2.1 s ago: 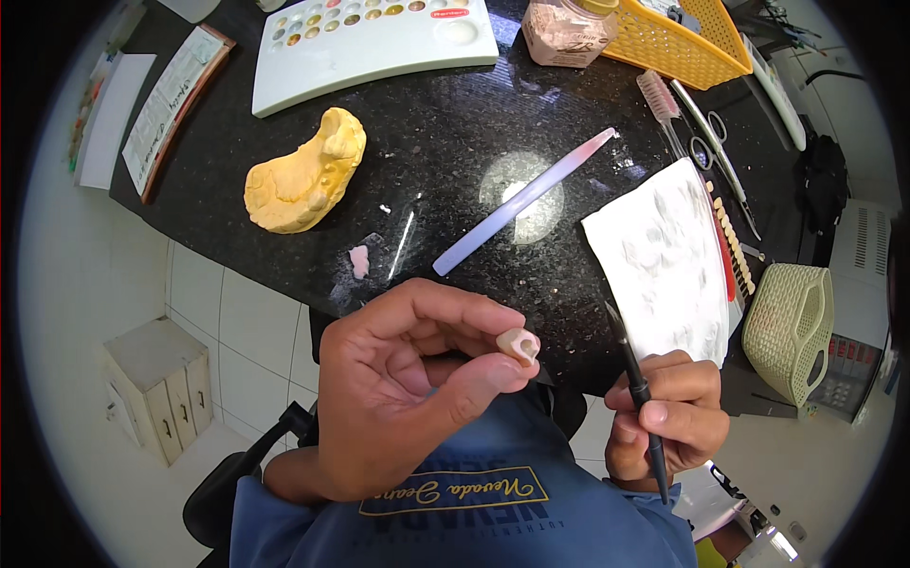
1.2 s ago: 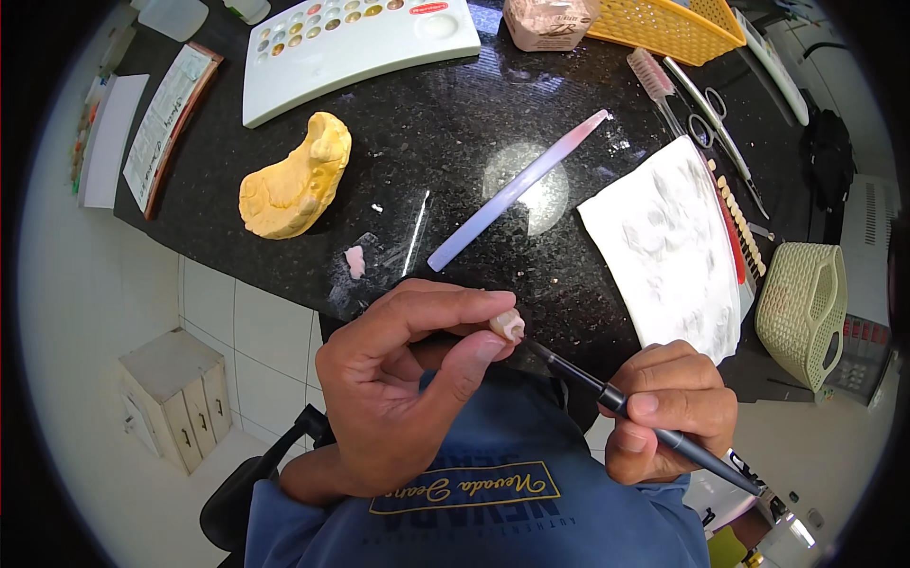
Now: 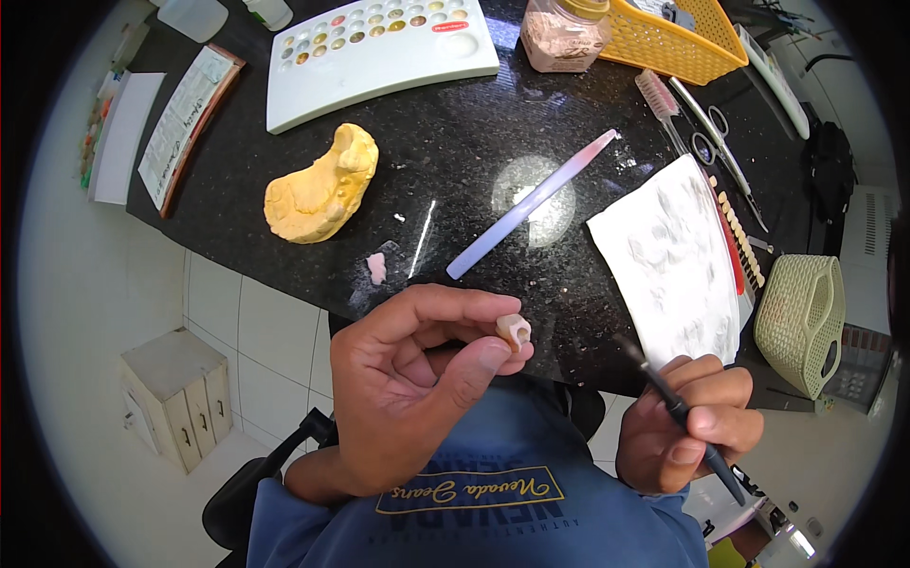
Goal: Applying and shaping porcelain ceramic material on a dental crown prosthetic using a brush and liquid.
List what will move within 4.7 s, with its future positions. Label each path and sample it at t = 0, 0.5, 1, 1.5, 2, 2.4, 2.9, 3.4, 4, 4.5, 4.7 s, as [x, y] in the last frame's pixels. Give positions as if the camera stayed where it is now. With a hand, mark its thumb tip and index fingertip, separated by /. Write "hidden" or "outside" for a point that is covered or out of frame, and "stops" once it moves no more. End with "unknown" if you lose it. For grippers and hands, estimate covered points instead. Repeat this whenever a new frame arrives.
small ceramic dental crown: [513, 331] [416, 341] [352, 328] [412, 368] [388, 341] [386, 343] [371, 349] [369, 352] [368, 344] [368, 341] [376, 336]
black porcelain brush: [685, 419] hidden hidden [855, 383] [638, 435] [507, 383] [505, 381] [502, 379] [507, 378] [503, 375] [490, 360]
left hand: [499, 338]/[500, 303] [405, 359]/[410, 316] [343, 341]/[343, 303] [402, 377]/[410, 342] [373, 351]/[384, 321] [366, 350]/[381, 314] [349, 356]/[371, 321] [347, 362]/[366, 333] [355, 359]/[359, 322] [358, 357]/[358, 321] [371, 347]/[361, 313]
right hand: [659, 444]/[698, 419] [790, 129]/[797, 84] outside [797, 227]/[808, 207] [639, 396]/[653, 364] [488, 352]/[499, 326] [488, 344]/[499, 321] [485, 344]/[497, 322] [487, 347]/[501, 323] [490, 347]/[501, 320] [492, 353]/[499, 316]

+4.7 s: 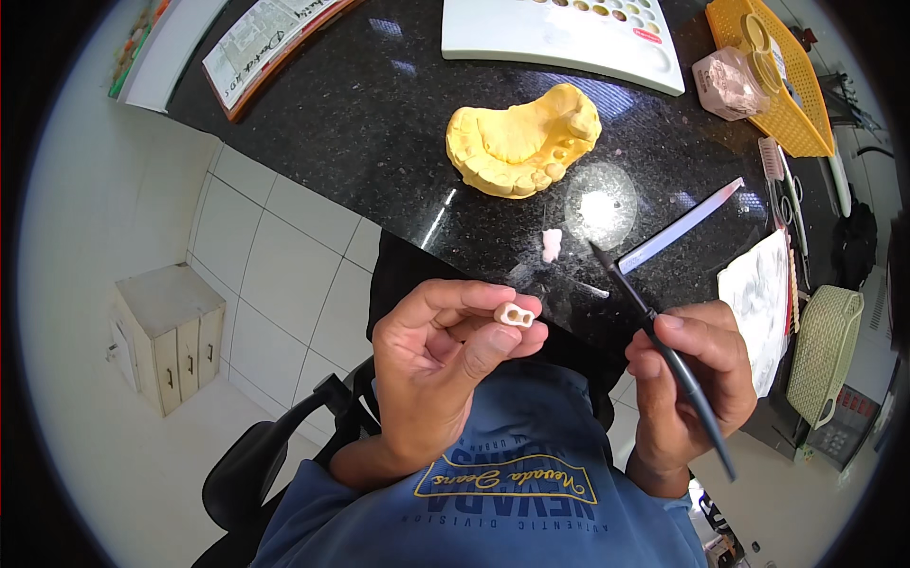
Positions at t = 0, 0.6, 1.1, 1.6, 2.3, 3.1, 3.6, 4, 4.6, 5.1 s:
small ceramic dental crown: [515, 315] [517, 319] [512, 315] [523, 314] [520, 325] [717, 287] [724, 287] [731, 287] [741, 288] [741, 288]
black porcelain brush: [670, 355] [672, 382] [663, 388] [797, 381] [825, 398] [761, 335] stops
yellow dental cast: [520, 142] [520, 142] [520, 142] [520, 142] [520, 142] [520, 142] [520, 142] [520, 142] [504, 137] [462, 115]
small translucent plastic cup: hidden hidden hidden hidden hidden hidden outside [788, 12] [851, 189] [691, 155]
left hand: [508, 326]/[498, 286] [512, 336]/[507, 289] [512, 334]/[508, 287] [515, 335]/[513, 285] [514, 342]/[517, 296] [725, 288]/[721, 273] [731, 291]/[725, 275] [739, 280]/[733, 272] [520, 191]/[460, 93] [477, 183]/[470, 147]
right hand: [640, 349]/[666, 316] [617, 368]/[637, 343] [615, 386]/[647, 359] [787, 408]/[808, 343] [810, 389]/[821, 360] [796, 357]/[817, 328] outside unknown

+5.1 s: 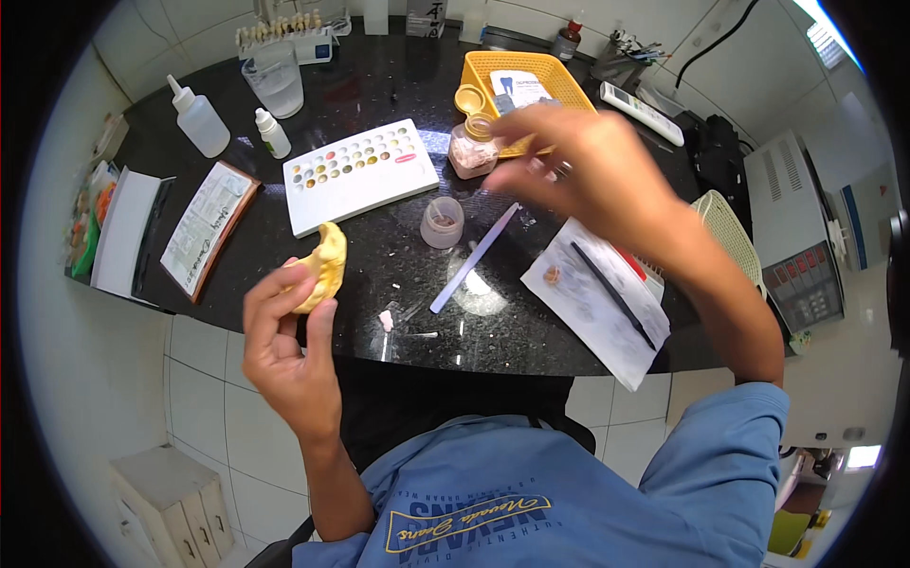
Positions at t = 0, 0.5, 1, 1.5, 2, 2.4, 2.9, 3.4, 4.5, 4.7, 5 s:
yellow dental cast: [321, 267] [391, 298] [380, 341] [371, 392] [341, 364] [260, 379] [373, 351] [371, 360] [378, 350] [384, 353] [385, 355]
pink toothbrush: [564, 193] [566, 193] [635, 197] [496, 400] [504, 371] [587, 321] [593, 195] hidden [518, 201] stops
pink-tipped cotton swab: [438, 214] [438, 214] [438, 214] [438, 214] [438, 214] [438, 214] [438, 214] [432, 205] [494, 263] [461, 362] [448, 375]
left hand: [334, 304]/[319, 287] [421, 335]/[367, 311] [413, 368]/[319, 352] [394, 413]/[301, 391] [382, 393]/[281, 346] [277, 410]/[204, 354] [366, 374]/[331, 308] [380, 384]/[322, 306] [376, 378]/[332, 312] [382, 381]/[338, 313] unknown
right hand: [505, 184]/[508, 146] [617, 234]/[615, 224] [676, 254]/[657, 252] [532, 412]/[520, 389] [537, 397]/[527, 372] [605, 368]/[604, 352] [637, 222]/[638, 200] [462, 219]/[442, 188] [559, 260]/[565, 232] [514, 357]/[514, 333] [497, 370]/[487, 352]

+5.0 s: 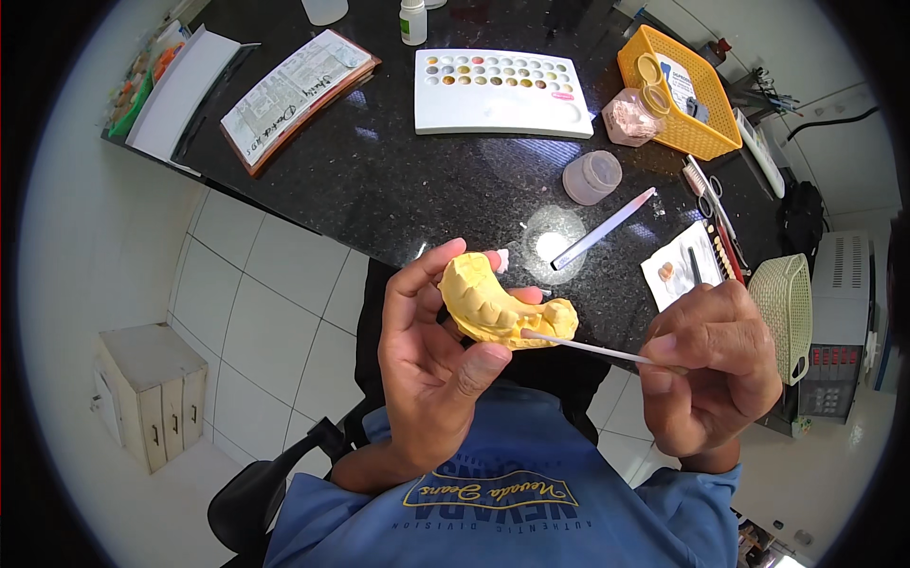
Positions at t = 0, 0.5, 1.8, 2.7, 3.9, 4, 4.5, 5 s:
yellow dental cast: [499, 301] [500, 306] hidden [509, 325] [505, 326] [504, 326] [489, 316] [488, 324]
pink-tipped cotton swab: [593, 349] [585, 347] [596, 354] [608, 355] [608, 351] [615, 356] [644, 384] [610, 384]
right hand: [634, 356]/[659, 337] [625, 355]/[647, 337] [645, 356]/[668, 333] [661, 369]/[679, 344] [661, 365]/[674, 346] [673, 363]/[680, 345] [657, 402]/[703, 385] [619, 397]/[666, 393]

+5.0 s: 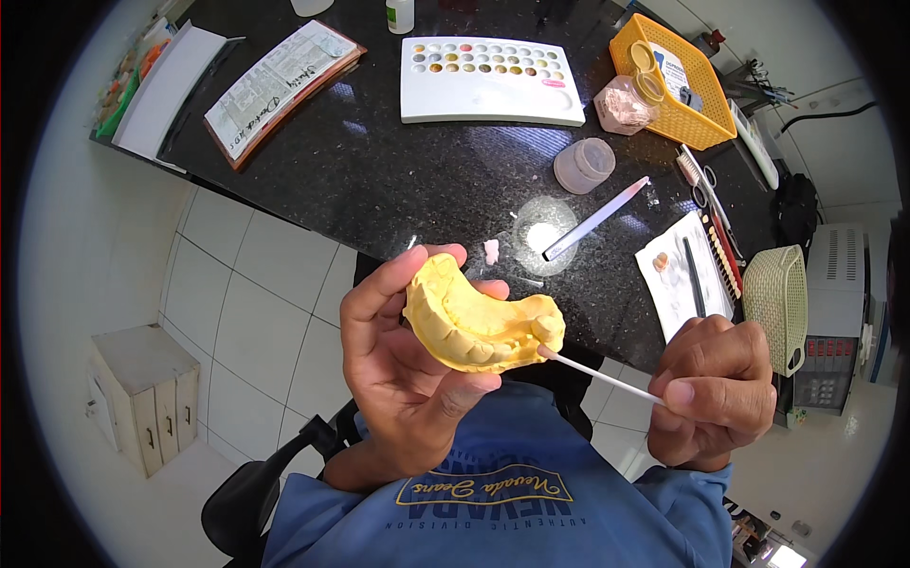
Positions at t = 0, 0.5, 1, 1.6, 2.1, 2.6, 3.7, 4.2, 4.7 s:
yellow dental cast: [479, 318] hidden hidden [488, 316] [497, 314] [497, 313] hidden [516, 314] [508, 303]
pink-tipped cotton swab: [607, 379] [602, 377] [597, 383] [576, 394] [569, 389] [567, 395] [583, 348] [595, 347] [671, 293]
right hand: [616, 393]/[666, 388] [610, 401]/[657, 391] [603, 408]/[650, 397] [590, 433]/[636, 412] [592, 424]/[631, 408] [598, 425]/[634, 413] [643, 359]/[658, 330] [654, 360]/[668, 331] [726, 302]/[740, 292]

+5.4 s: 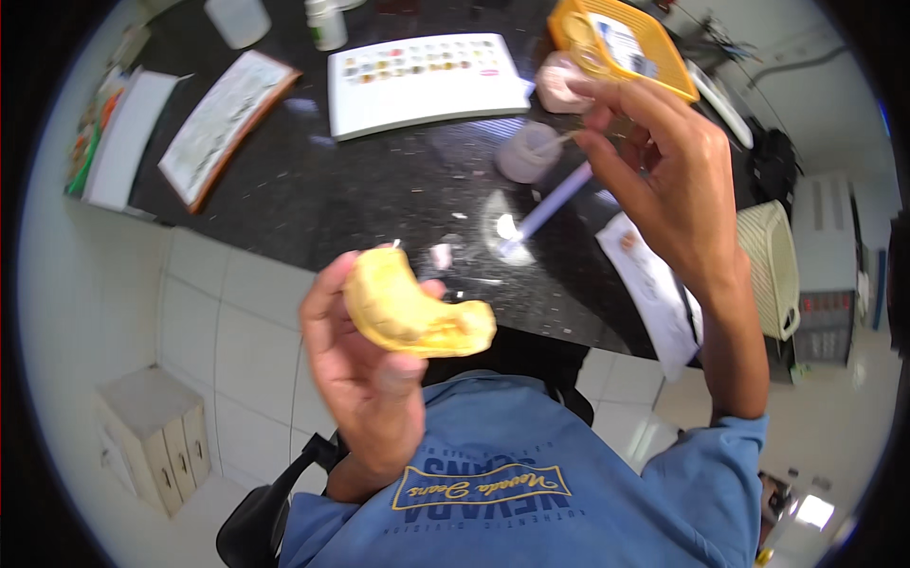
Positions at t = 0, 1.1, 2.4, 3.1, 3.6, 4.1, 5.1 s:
small ceramic dental crown: [627, 241] [636, 244] [700, 237] [665, 254] [651, 260] [649, 263] [645, 267]
yellow dental cast: [412, 308] [535, 318] [581, 269] [598, 261] [597, 265] stops
left hand: [412, 359]/[339, 250] [550, 364]/[460, 247] [599, 300]/[527, 200] [623, 299]/[550, 200] [626, 305]/[544, 201] [616, 303]/[542, 203] [617, 305]/[535, 200]
right hand: [600, 140]/[594, 99] [658, 250]/[644, 239] [697, 239]/[683, 231] [666, 251]/[653, 241] [651, 262]/[640, 249] [652, 266]/[641, 252] [647, 272]/[637, 256]

